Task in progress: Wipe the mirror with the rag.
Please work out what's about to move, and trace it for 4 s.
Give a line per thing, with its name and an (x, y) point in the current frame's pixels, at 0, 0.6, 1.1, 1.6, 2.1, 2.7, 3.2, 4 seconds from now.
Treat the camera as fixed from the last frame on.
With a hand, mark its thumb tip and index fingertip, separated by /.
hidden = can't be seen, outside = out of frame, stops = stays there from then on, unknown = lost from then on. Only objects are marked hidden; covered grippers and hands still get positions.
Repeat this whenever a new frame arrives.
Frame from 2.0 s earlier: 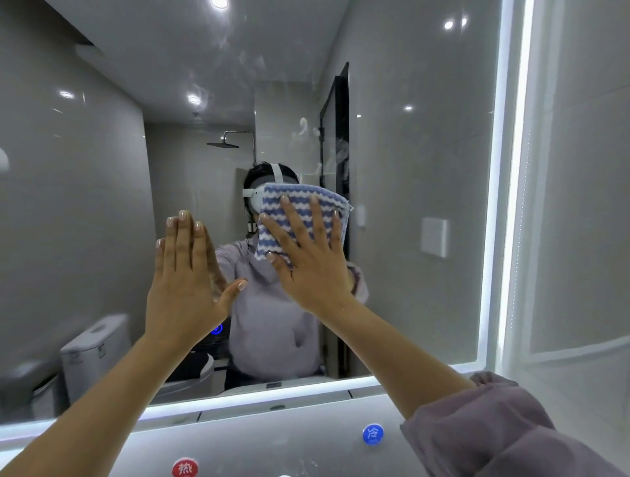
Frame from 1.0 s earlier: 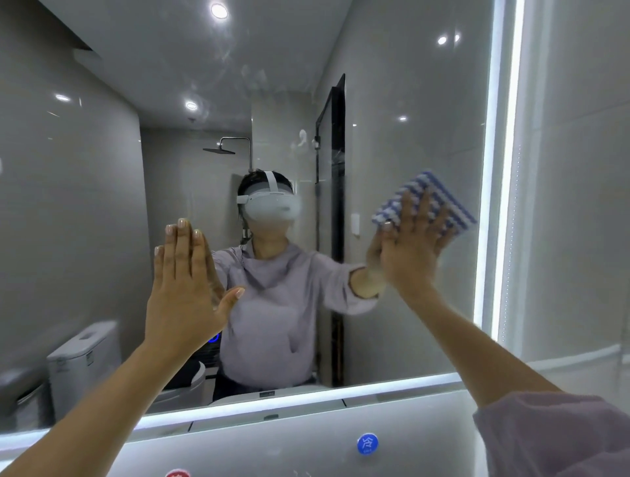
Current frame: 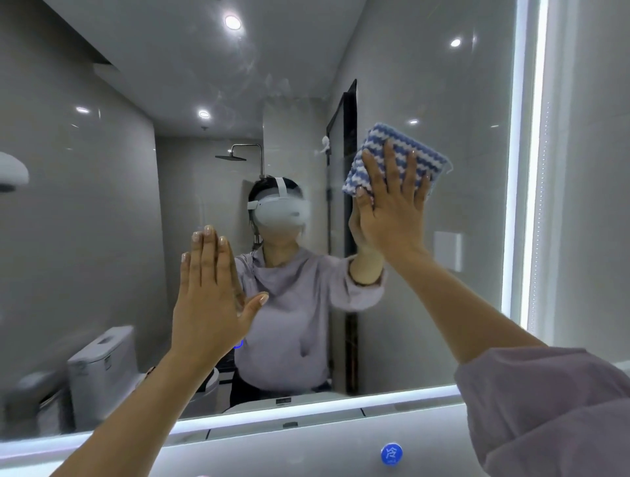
blue and white zigzag rag: (396, 167) (288, 231) (380, 173) (332, 204) (271, 197) (363, 164) (289, 196) (354, 163)
right hand: (362, 187)/(372, 152) (263, 259)/(255, 224) (352, 191)/(357, 156) (300, 226)/(304, 187) (252, 224)/(242, 190) (329, 180)/(338, 144) (261, 222)/(254, 186) (318, 177)/(334, 142)

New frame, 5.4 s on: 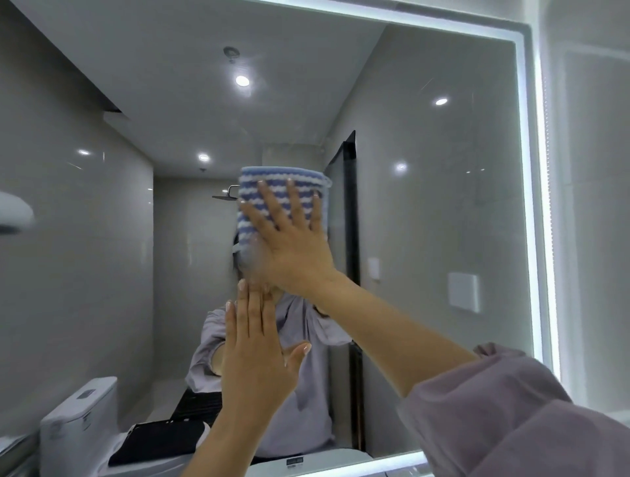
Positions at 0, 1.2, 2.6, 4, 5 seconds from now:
blue and white zigzag rag: (283, 208) (386, 166) (363, 145) (375, 122) (249, 130)
left hand: (312, 341)/(262, 288) (281, 297)/(234, 242) (255, 268)/(200, 209) stops
right hand: (255, 236)/(250, 197) (357, 178)/(363, 146) (335, 159)/(340, 124) (348, 134)/(352, 103) (229, 152)/(213, 118)

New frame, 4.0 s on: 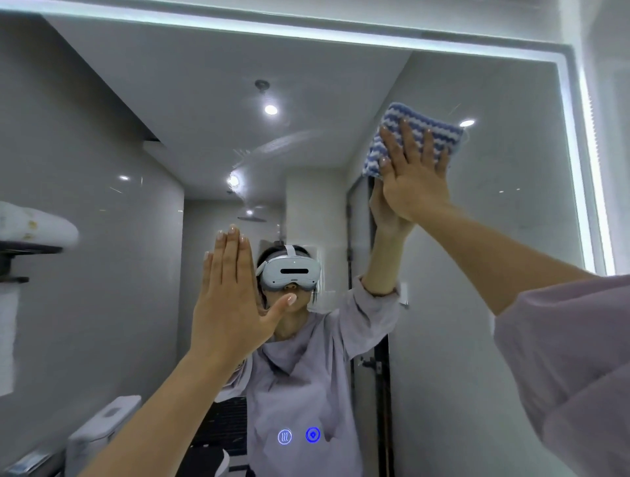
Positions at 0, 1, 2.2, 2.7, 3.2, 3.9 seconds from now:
blue and white zigzag rag: (412, 147) (288, 157) (252, 172) (392, 130) (330, 186) (450, 201)
right hand: (385, 158)/(388, 128) (268, 178)/(254, 147) (219, 196)/(212, 157) (360, 141)/(369, 112) (299, 206)/(298, 168) (423, 216)/(433, 183)

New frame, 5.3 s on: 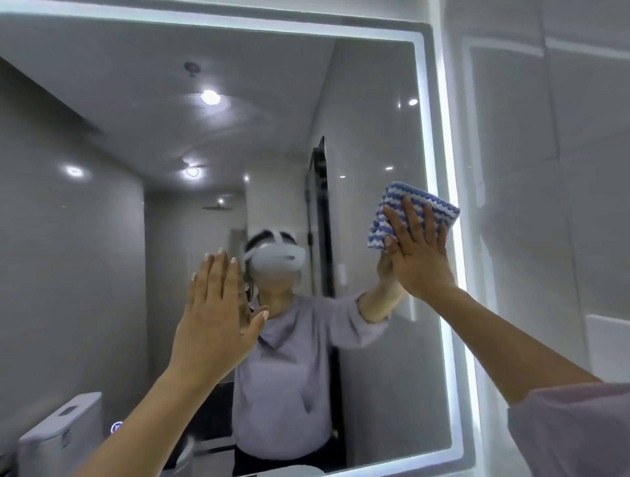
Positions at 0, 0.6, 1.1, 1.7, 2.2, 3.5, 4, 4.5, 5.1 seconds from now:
blue and white zigzag rag: (412, 221) (324, 246) (390, 237) (422, 224) (275, 189) (275, 183) (268, 170) (398, 152) (252, 172)
left hand: (270, 309)/(228, 257) (280, 314)/(228, 266) (281, 314)/(229, 267) (279, 316)/(230, 264) (281, 314)/(229, 261) stops
right hand: (390, 236)/(391, 205) (300, 275)/(296, 234) (370, 255)/(366, 223) (391, 237)/(403, 211) (247, 216)/(244, 177) (247, 209)/(240, 171) (245, 197)/(241, 154) (370, 169)/(385, 132) (221, 194)/(218, 151)

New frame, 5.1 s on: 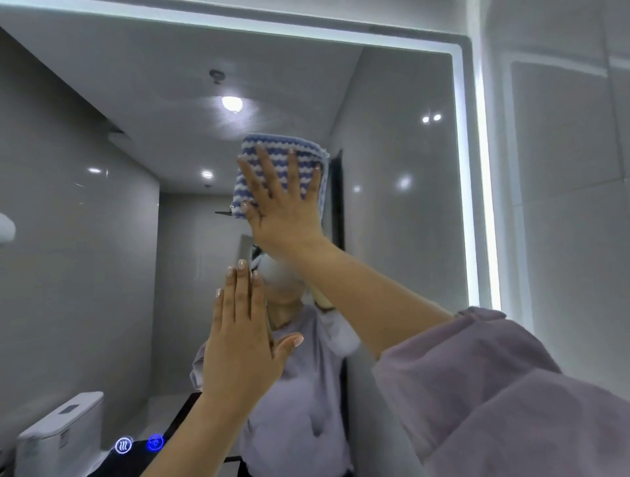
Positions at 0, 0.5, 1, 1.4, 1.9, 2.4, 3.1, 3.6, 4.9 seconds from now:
blue and white zigzag rag: (281, 179) (268, 172) (385, 148) (444, 169) (251, 188) (283, 140) (437, 178) (312, 274) (431, 313)
right hand: (246, 201)/(247, 156) (239, 199)/(230, 160) (354, 166)/(362, 130) (411, 177)/(427, 147) (225, 222)/(210, 184) (253, 160)/(248, 124) (405, 185)/(425, 153) (286, 301)/(282, 259) (403, 321)/(427, 288)

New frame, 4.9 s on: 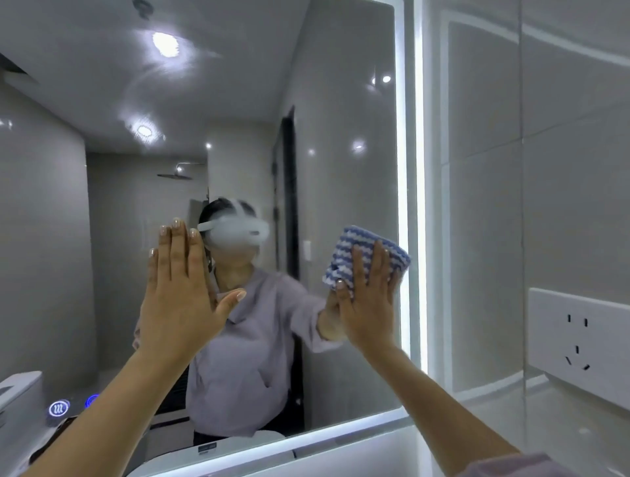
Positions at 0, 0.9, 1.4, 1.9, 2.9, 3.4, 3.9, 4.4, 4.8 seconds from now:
blue and white zigzag rag: (366, 265) (380, 233) (361, 244) (296, 284) (358, 301) (281, 302) (366, 250) (367, 259) (276, 252)
right hand: (342, 274)/(364, 242) (365, 246)/(375, 220) (335, 261)/(355, 229) (271, 303)/(281, 266) (330, 316)/(352, 283) (267, 323)/(261, 288) (349, 262)/(359, 232) (343, 274)/(358, 244) (244, 274)/(247, 239)

